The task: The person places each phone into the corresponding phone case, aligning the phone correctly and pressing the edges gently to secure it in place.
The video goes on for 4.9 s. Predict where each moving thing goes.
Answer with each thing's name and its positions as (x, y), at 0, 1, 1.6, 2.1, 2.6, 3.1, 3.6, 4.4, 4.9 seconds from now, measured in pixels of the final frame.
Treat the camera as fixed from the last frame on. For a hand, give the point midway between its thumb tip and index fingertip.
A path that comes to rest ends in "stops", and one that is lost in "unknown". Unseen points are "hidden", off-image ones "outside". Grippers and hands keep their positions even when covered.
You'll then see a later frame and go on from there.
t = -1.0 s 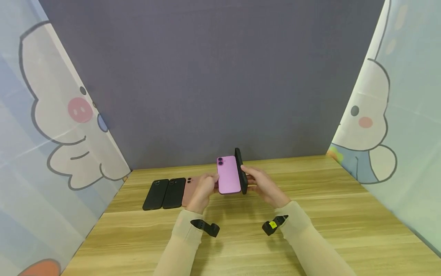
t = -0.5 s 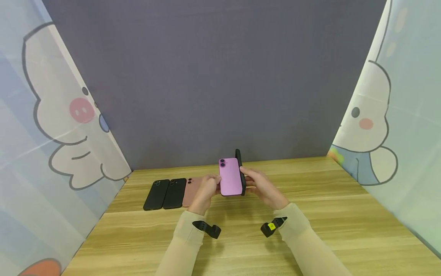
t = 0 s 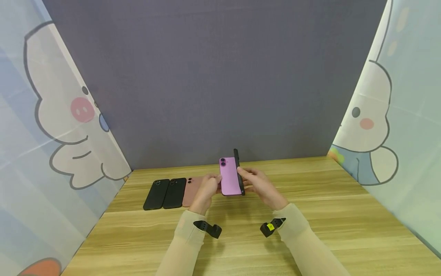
black phone case: (239, 172) (236, 174) (235, 176) (235, 177) (236, 177) (235, 178) (234, 178) (233, 179) (228, 173)
right hand: (239, 171) (238, 174) (241, 174) (239, 178) (240, 179) (240, 180) (239, 180) (236, 184) (235, 184)

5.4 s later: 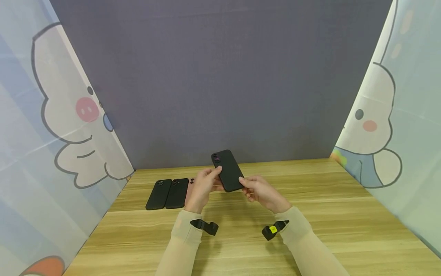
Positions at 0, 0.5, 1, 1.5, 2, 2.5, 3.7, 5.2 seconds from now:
left hand: (221, 172) (215, 168) (213, 169) (209, 166) (209, 166) (208, 168) (210, 168) (210, 171)
right hand: (240, 187) (245, 190) (241, 185) (246, 185) (248, 178) (252, 180) (254, 179) (249, 183)

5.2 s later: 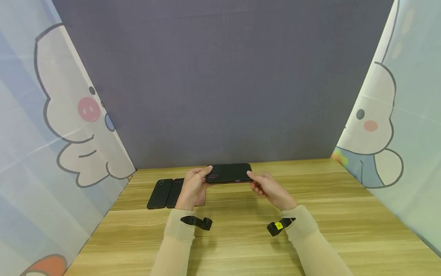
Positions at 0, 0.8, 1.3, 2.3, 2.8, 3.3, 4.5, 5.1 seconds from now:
right hand: (250, 183) (250, 184) (250, 183) (249, 182) (250, 182) (252, 180) (254, 177) (254, 172)

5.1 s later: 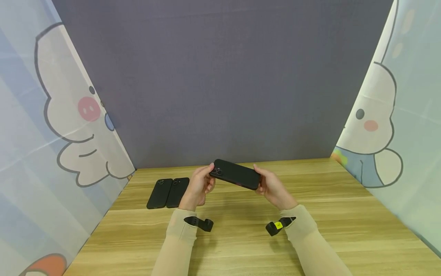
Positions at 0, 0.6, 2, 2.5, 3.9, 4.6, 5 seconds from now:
black phone case: (236, 174) (234, 169) (237, 174) (236, 178) (233, 189) stops
left hand: (213, 171) (222, 175) (230, 181) (228, 186) (226, 200) stops
right hand: (254, 171) (255, 171) (243, 177) (242, 183) (241, 197) stops

